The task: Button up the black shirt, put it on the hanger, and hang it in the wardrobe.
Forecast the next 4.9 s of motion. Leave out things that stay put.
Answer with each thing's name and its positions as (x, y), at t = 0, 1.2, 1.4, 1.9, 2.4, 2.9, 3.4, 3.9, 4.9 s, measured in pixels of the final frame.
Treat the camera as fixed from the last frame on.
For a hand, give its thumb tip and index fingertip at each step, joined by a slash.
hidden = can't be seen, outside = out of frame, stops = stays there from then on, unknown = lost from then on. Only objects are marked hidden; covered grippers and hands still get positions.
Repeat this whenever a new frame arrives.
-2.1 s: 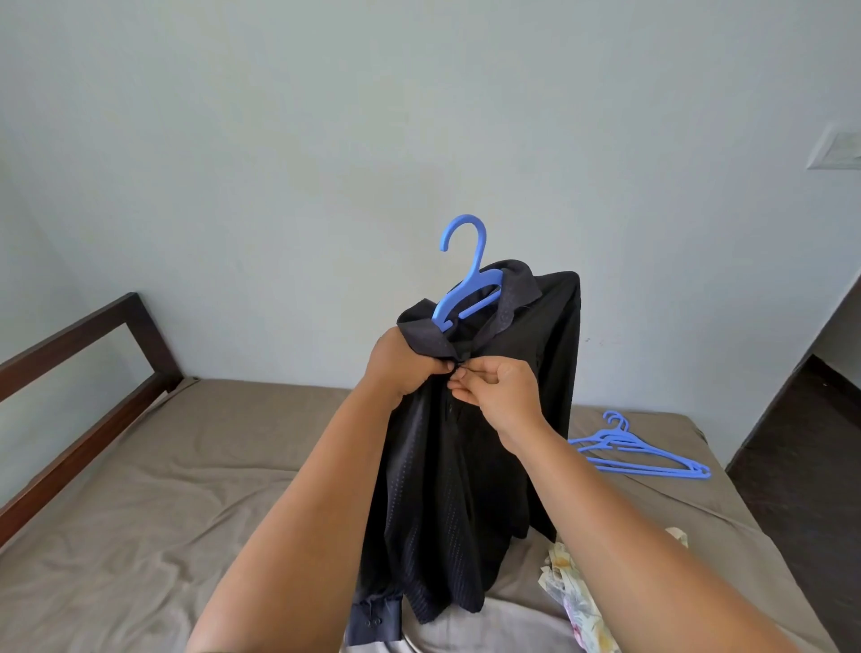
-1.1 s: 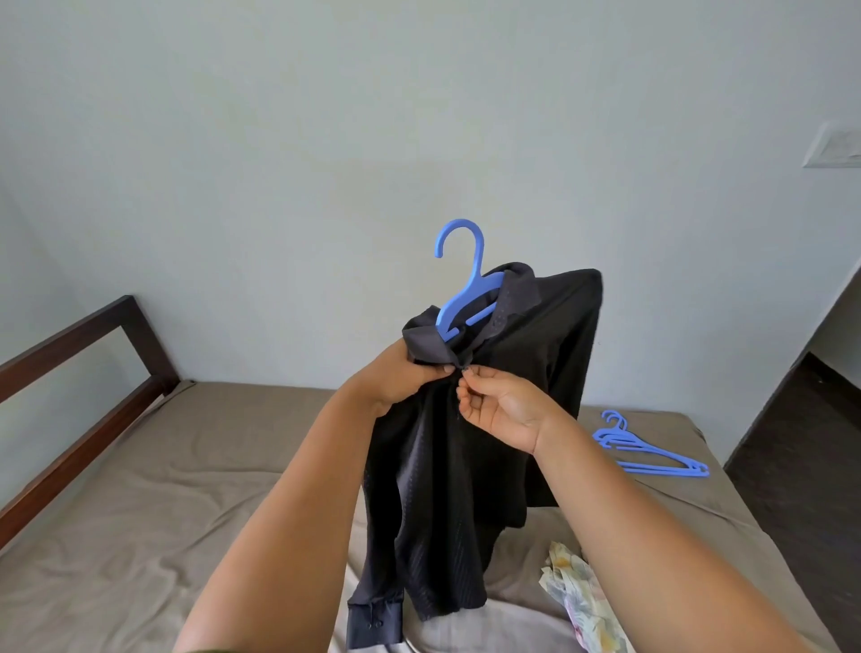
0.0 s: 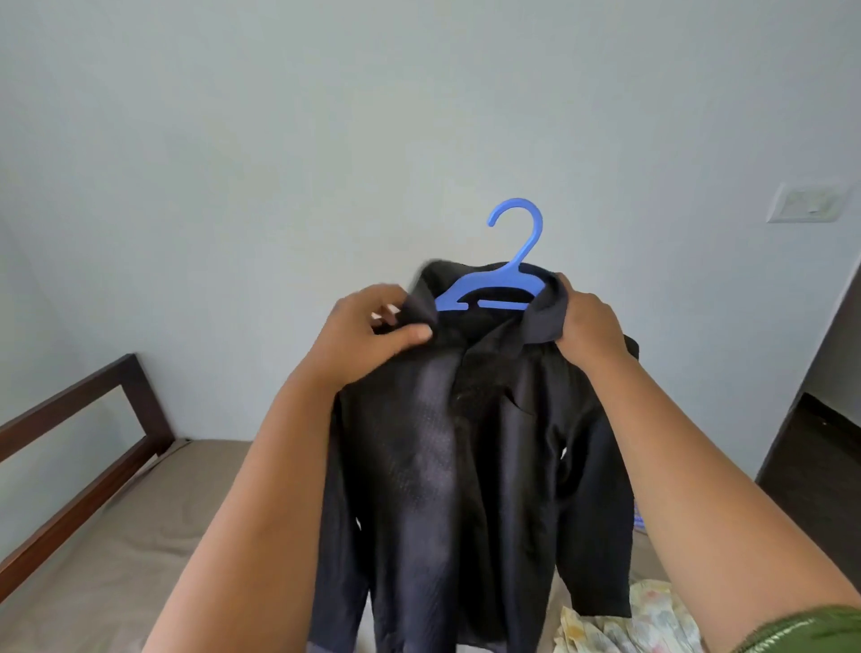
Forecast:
black shirt: (464, 471) (457, 420) (453, 416) (457, 431) (473, 440) (482, 458) (489, 455) (496, 458) (489, 478)
blue plastic hanger: (500, 277) (457, 229) (464, 232) (465, 252) (474, 262) (492, 268) (505, 280) (520, 271) (534, 291)
left hand: (427, 335)/(416, 319) (447, 227)/(438, 225) (455, 229)/(444, 222) (456, 251)/(445, 244) (468, 259)/(462, 253) (490, 271)/(487, 243) (442, 263)/(435, 281) (449, 276)/(418, 258) (404, 303)/(417, 304)
right hand: (548, 310)/(551, 279) (520, 307)/(519, 328) (537, 212)/(534, 242) (529, 249)/(509, 255) (500, 243)/(504, 264) (472, 219)/(467, 248) (526, 202)/(505, 222) (559, 191)/(537, 202) (525, 295)/(531, 313)

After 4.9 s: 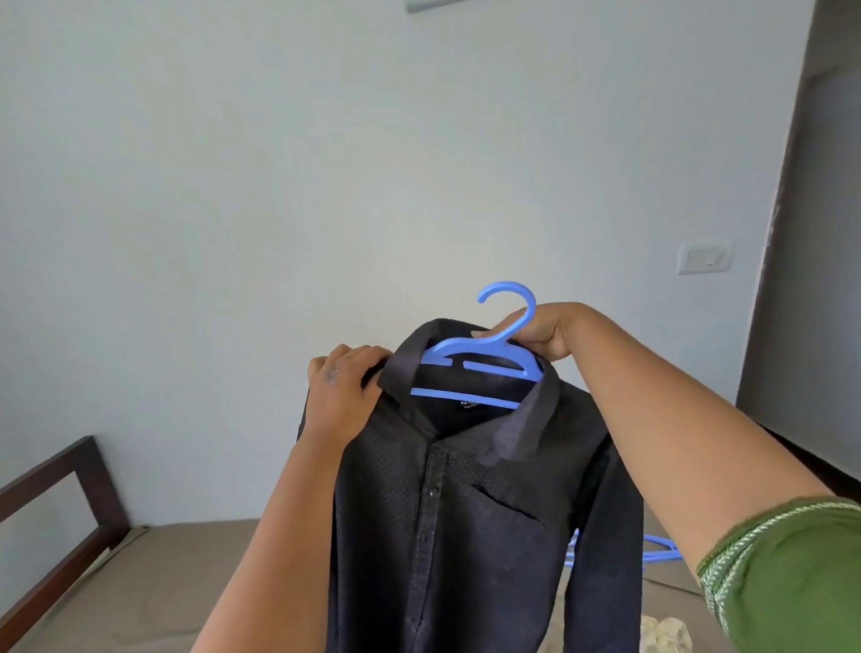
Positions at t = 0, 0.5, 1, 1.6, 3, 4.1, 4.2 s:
black shirt: (464, 512) (521, 603) outside hidden hidden hidden hidden
blue plastic hanger: (487, 346) (549, 376) (825, 537) hidden hidden hidden hidden
left hand: (380, 363)/(391, 363) (412, 386)/(427, 383) (446, 485)/(459, 466) unknown
right hand: (480, 349)/(486, 364) (527, 384)/(540, 393) (773, 426)/(689, 440) unknown

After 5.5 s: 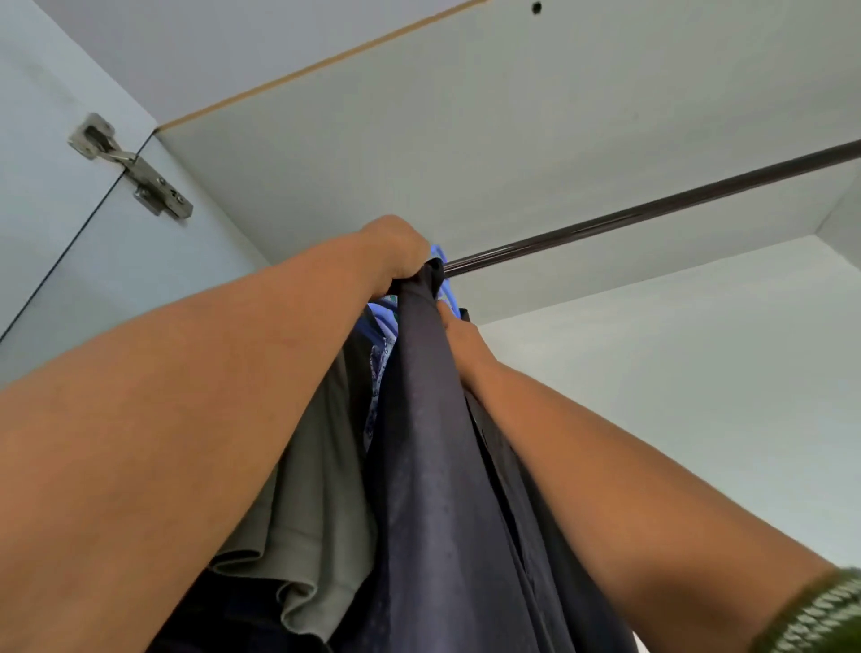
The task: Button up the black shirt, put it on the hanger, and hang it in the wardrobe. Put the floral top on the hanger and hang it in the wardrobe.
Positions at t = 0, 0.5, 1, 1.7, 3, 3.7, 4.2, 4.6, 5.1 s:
black shirt: (451, 485) (433, 549) outside hidden hidden hidden hidden hidden hidden
blue plastic hanger: (445, 285) (457, 307) (502, 276) hidden hidden hidden hidden hidden hidden
left hand: (409, 244)/(409, 251) (397, 323)/(386, 305) outside/(294, 566) unknown

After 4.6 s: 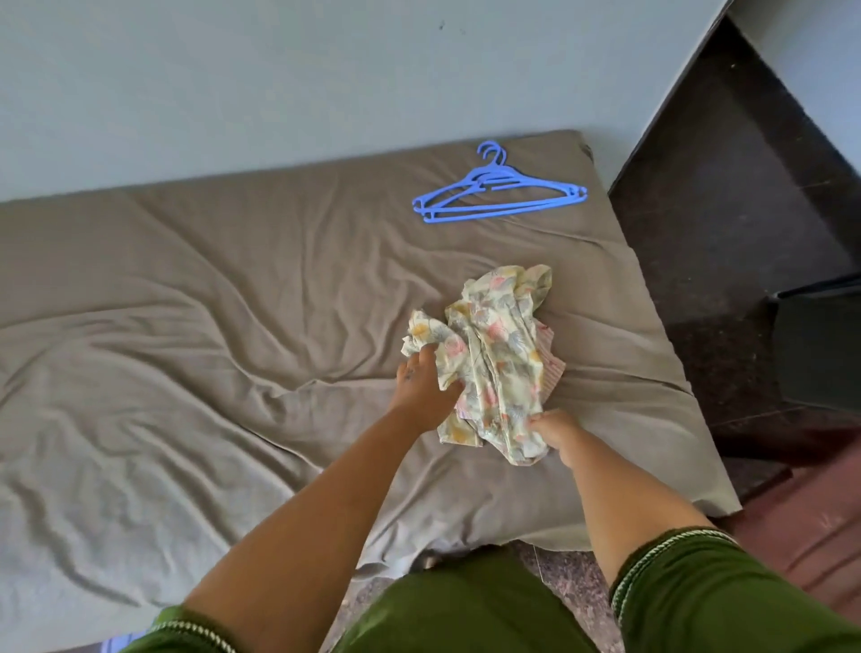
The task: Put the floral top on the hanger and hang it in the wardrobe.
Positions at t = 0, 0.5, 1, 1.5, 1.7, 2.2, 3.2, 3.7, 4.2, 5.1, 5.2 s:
yellow floral top: (487, 361) (462, 281) (339, 156) (290, 260) (263, 194) (184, 206) (272, 283) (225, 154) (398, 293) (402, 303) (402, 302)
blue plastic hanger: (499, 187) (499, 187) (499, 187) (499, 187) (499, 187) (499, 187) (499, 187) (499, 187) (499, 187) (490, 195) (487, 201)
left hand: (459, 379)/(433, 345) (439, 285)/(421, 266) unknown
right hand: (516, 430)/(527, 429) (480, 144)/(487, 130) (379, 228)/(378, 268) outside/(160, 7) outside outside outside (264, 43)/(287, 53) (433, 213)/(428, 198) (473, 222)/(470, 220) (473, 228)/(471, 222)

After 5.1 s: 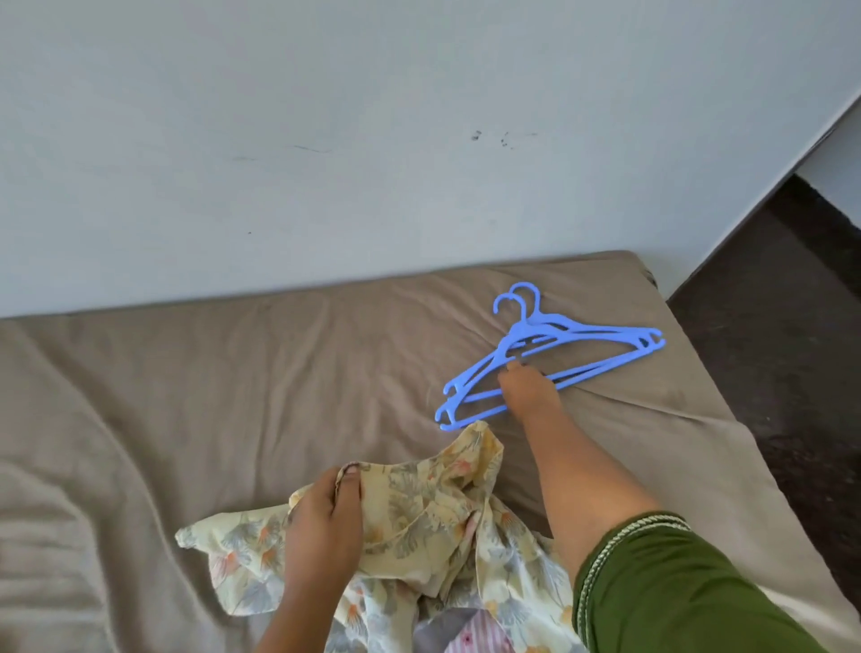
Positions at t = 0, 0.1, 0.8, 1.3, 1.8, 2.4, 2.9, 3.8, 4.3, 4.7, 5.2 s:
yellow floral top: (410, 539) (410, 539) (431, 579) outside hidden hidden hidden hidden hidden hidden hidden
blue plastic hanger: (538, 347) (535, 357) (593, 348) hidden hidden hidden hidden hidden hidden hidden hidden
left hand: (345, 465)/(366, 493) (350, 467)/(366, 502) (352, 489)/(359, 524) outside/(14, 646) unknown
right hand: (515, 385)/(509, 378) (516, 394)/(511, 382) (540, 356)/(517, 340) unknown

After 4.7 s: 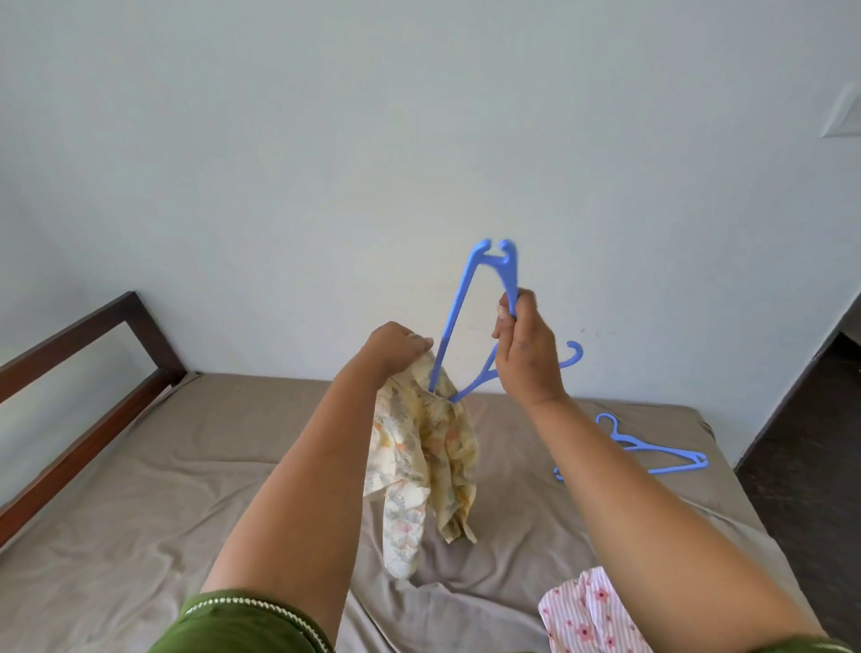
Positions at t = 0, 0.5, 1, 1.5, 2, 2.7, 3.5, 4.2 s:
yellow floral top: (420, 460) (446, 421) (478, 441) (480, 432) (477, 407) (456, 366) (438, 391) (430, 396)
blue plastic hanger: (487, 343) (499, 364) (539, 363) (515, 342) (490, 313) (457, 279) (425, 275) (397, 286)
left hand: (428, 341)/(418, 355) (407, 315)/(399, 323) (463, 351)/(435, 298) (410, 339)/(414, 341) (381, 340)/(386, 339) (343, 307)/(352, 299) (297, 310)/(311, 292) (272, 332)/(286, 307)
right hand: (506, 306)/(499, 311) (483, 364)/(469, 348) (483, 345)/(464, 336) (519, 335)/(542, 316) (564, 329)/(552, 336) (570, 343)/(574, 328) (555, 326)/(538, 334) (538, 350)/(554, 308)

